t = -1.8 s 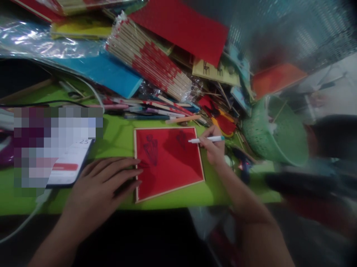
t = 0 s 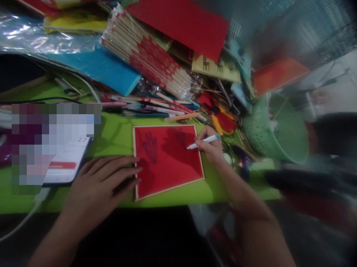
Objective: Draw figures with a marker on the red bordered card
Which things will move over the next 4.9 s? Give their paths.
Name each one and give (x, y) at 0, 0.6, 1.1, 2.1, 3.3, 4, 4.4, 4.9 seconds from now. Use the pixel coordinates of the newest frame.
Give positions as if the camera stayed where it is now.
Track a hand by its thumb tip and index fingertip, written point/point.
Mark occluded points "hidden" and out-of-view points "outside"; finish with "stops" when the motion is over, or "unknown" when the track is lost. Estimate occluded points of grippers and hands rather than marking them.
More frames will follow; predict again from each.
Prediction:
white marker with teal end: (203, 142) (204, 135) (204, 135) (205, 137) (203, 140) stops
right hand: (194, 140)/(200, 142) (198, 133)/(203, 135) (197, 134)/(202, 136) (198, 136)/(203, 136) (194, 140)/(199, 140) (191, 139)/(197, 141) stops

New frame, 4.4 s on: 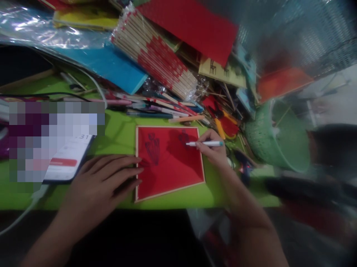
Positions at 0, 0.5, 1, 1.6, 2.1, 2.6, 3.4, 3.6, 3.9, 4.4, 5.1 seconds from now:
white marker with teal end: (205, 143) (205, 144) (204, 143) (202, 143) (202, 142) (202, 142) (205, 142) (203, 142) (212, 138) (222, 137) (208, 148)
right hand: (194, 143)/(201, 144) (194, 142)/(201, 144) (194, 142)/(200, 144) (192, 142)/(199, 144) (191, 140)/(198, 142) (192, 140)/(198, 143) (195, 138)/(201, 142) (193, 139)/(200, 142) (205, 134)/(210, 138) (214, 137)/(217, 134) (198, 147)/(203, 147)

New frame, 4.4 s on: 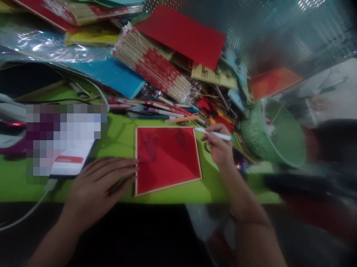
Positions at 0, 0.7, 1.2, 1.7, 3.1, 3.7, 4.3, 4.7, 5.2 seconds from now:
white marker with teal end: (214, 133) (202, 144) (201, 144) (200, 145) (191, 143) (190, 142) (192, 142) (194, 142) (198, 143)
right hand: (206, 134)/(210, 131) (192, 144)/(198, 145) (192, 144)/(198, 145) (190, 145)/(196, 146) (181, 144)/(187, 144) (181, 143)/(185, 143) (183, 142)/(188, 143) (185, 142)/(191, 144) (188, 142)/(194, 144)

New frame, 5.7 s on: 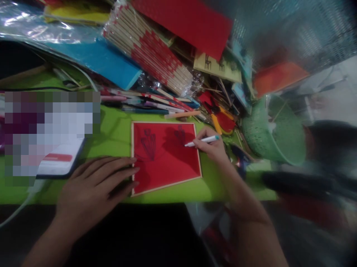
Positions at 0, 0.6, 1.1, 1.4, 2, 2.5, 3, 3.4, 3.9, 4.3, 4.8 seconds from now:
white marker with teal end: (202, 141) (204, 140) (207, 138) (209, 136) (208, 134) (207, 137) (205, 139) (204, 142) (207, 141) (226, 131) (223, 133)
right hand: (191, 140)/(197, 143) (193, 140)/(199, 142) (198, 137)/(204, 140) (200, 134)/(206, 138) (200, 131)/(205, 136) (198, 135)/(203, 139) (197, 138)/(201, 142) (194, 141)/(199, 144) (198, 138)/(203, 141) (221, 126)/(224, 127) (217, 129)/(220, 129)

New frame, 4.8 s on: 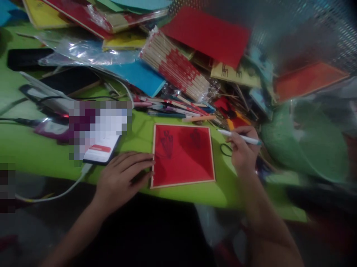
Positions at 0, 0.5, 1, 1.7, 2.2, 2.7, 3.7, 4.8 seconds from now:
white marker with teal end: (239, 137) (236, 136) (235, 138) (233, 137) (233, 137) (232, 139) (229, 138) (176, 148)
left hand: (150, 169)/(154, 164) (150, 170)/(158, 160) (151, 167)/(159, 156) unknown
right hand: (232, 133)/(236, 133) (232, 133)/(232, 133) (231, 133)/(231, 133) (229, 135)/(227, 134) (228, 135)/(227, 134) (226, 136)/(226, 135) (225, 135)/(225, 134) (178, 155)/(173, 148)

